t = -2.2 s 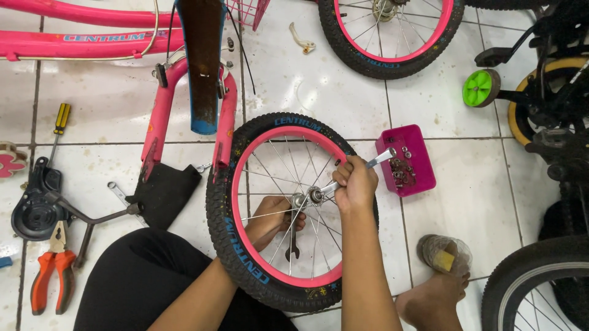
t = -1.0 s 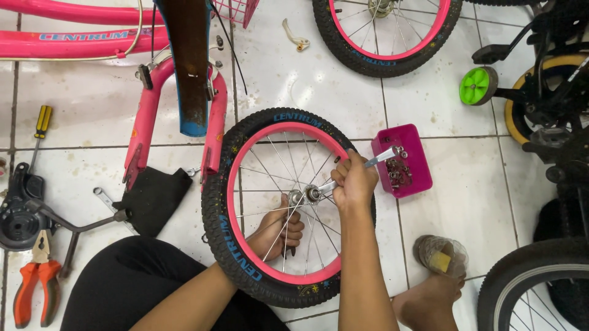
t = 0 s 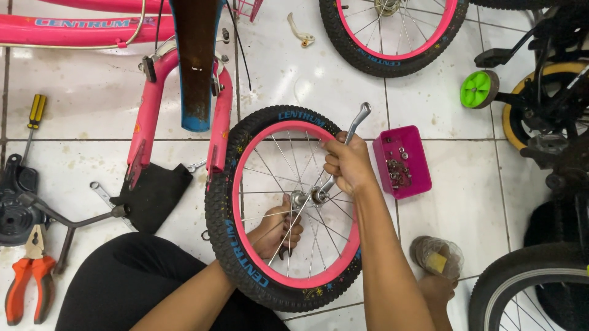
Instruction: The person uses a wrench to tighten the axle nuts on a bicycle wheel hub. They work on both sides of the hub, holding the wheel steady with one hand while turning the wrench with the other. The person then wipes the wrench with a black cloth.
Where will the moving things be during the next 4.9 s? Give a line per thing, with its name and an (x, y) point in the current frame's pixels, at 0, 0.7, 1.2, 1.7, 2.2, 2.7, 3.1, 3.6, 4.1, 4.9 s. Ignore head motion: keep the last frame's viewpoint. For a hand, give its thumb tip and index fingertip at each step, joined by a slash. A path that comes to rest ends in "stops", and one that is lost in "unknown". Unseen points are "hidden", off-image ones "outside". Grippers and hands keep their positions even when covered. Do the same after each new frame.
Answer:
long silver offset ring wrench: (343, 151) (329, 144) (322, 146) (320, 144) (295, 147) (275, 190) (259, 229) (356, 167) (394, 227) (390, 225)
left hand: (284, 190)/(288, 220) (286, 192)/(290, 222) (288, 191)/(283, 220) (287, 187)/(283, 219) (289, 190)/(285, 219) (292, 191)/(285, 216) (283, 197)/(279, 217) (284, 192)/(296, 222) (290, 188)/(301, 218) (293, 189)/(308, 220)
right hand: (320, 146)/(339, 139) (306, 152)/(319, 138) (318, 118)/(308, 139) (320, 124)/(311, 145) (290, 134)/(292, 153) (263, 194)/(275, 196) (249, 237)/(250, 232) (339, 166)/(341, 184) (412, 221)/(390, 238) (407, 229)/(404, 222)

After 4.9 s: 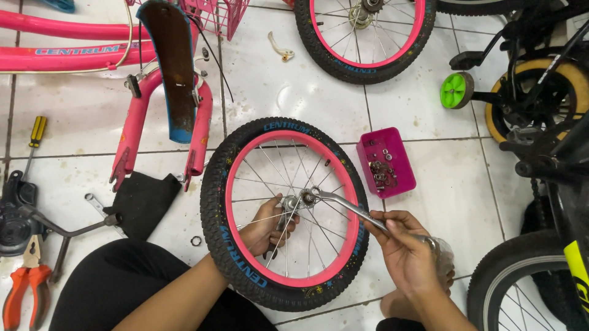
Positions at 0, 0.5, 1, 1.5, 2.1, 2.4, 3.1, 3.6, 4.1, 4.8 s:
long silver offset ring wrench: (373, 221) (365, 220) (363, 228) (350, 232) (355, 232) (353, 233) (352, 232) (354, 230) (360, 203) (358, 183)
left hand: (281, 193)/(297, 222) (284, 208)/(288, 207) (284, 204)/(288, 205) (287, 192)/(289, 210) (285, 197)/(289, 206) (284, 196)/(290, 205) (285, 191)/(287, 210) (284, 191)/(287, 209) (264, 176)/(289, 206) (272, 181)/(291, 207)
right hand: (389, 223)/(387, 217) (376, 227)/(372, 218) (382, 246)/(375, 235) (351, 243)/(349, 227) (357, 242)/(354, 227) (356, 243)/(353, 227) (356, 242)/(353, 227) (358, 239)/(354, 224) (375, 208)/(364, 203) (372, 187)/(360, 179)

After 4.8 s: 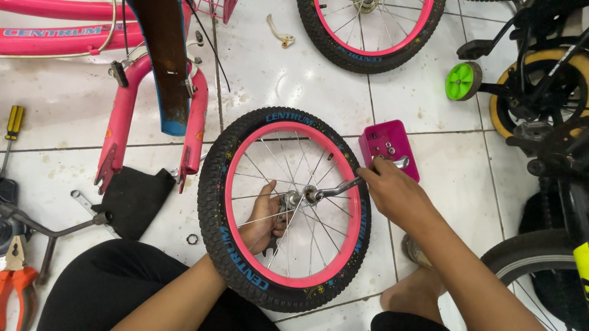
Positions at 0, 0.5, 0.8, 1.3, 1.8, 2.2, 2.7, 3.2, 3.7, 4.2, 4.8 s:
long silver offset ring wrench: (360, 179) (356, 172) (375, 178) (338, 194) (332, 199) (331, 200) (332, 199) (332, 198) (332, 197) (331, 193) (319, 198)
short dark open-end wrench: (277, 229) (276, 229) (276, 228) (275, 227) (275, 228) (275, 228) (274, 227) (274, 229) (273, 228) (271, 216) hidden
left hand: (270, 177)/(289, 203) (274, 178)/(290, 202) (274, 178)/(290, 204) (276, 177)/(292, 202) (276, 180)/(290, 201) (277, 182)/(290, 201) (277, 181)/(290, 199) (277, 183)/(289, 198) (277, 183)/(289, 198) (276, 202)/(275, 217) (182, 220)/(159, 193)
right hand: (374, 184)/(362, 175) (365, 177)/(356, 166) (367, 174)/(377, 173) (311, 199)/(325, 207) (315, 201)/(316, 192) (315, 198)/(314, 191) (319, 199)/(315, 193) (316, 196)/(315, 194) (314, 194)/(315, 192) (315, 191)/(316, 188) (304, 196)/(308, 195)

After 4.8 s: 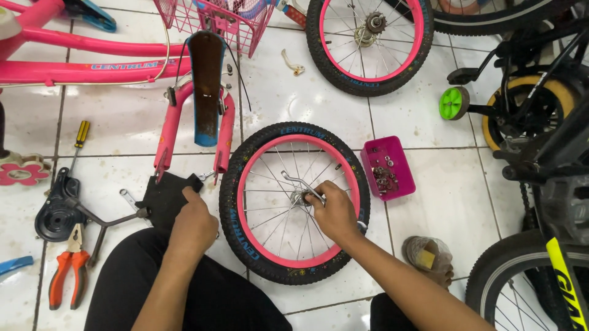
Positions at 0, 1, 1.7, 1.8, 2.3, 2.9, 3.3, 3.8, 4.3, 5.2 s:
long silver offset ring wrench: (323, 200) (299, 291) (275, 321) (276, 325) outside (195, 269) (200, 240) (190, 222) (164, 210) (150, 209)
short dark open-end wrench: hidden (243, 273) outside (235, 329) (206, 324) (164, 288) (178, 237) hidden hidden hidden
left hand: (207, 217)/(189, 194) (262, 296)/(268, 258) outside/(260, 297) outside/(253, 294) (240, 330)/(230, 281) (187, 253)/(175, 220) (195, 215)/(195, 204) (192, 216)/(193, 212) (174, 204)/(174, 197) (155, 198)/(158, 197)
right hand: (311, 199)/(314, 198) (295, 288)/(290, 286) (274, 309)/(271, 307) (265, 312)/(262, 303) outside (170, 276)/(167, 244) (183, 256)/(185, 213) (190, 246)/(194, 208) (192, 272)/(200, 218) (169, 262)/(166, 265)

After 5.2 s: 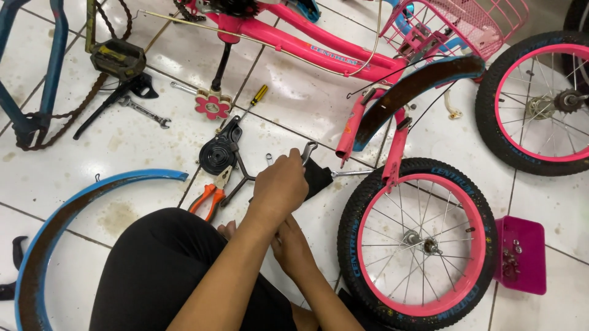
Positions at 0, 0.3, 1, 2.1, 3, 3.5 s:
long silver offset ring wrench: (288, 179) (291, 179) (273, 165) (267, 162) (281, 169) (281, 173)
black cloth: (315, 177) (315, 177) (298, 175) (300, 170) (311, 182) (309, 201)
dark Y-shaped socket wrench: (247, 177) (247, 177) (247, 177) (247, 177) (251, 174) (256, 168)
left hand: (298, 172)/(297, 173) (298, 171)/(294, 167) (271, 172)/(279, 165) (274, 156)/(276, 157) (288, 162)/(285, 159) (280, 179)/(288, 170)
right hand: (270, 231)/(268, 232) (269, 232)/(263, 225) (309, 166)/(308, 160) (277, 216)/(274, 213) (304, 195)/(302, 196) (277, 208)/(278, 198)

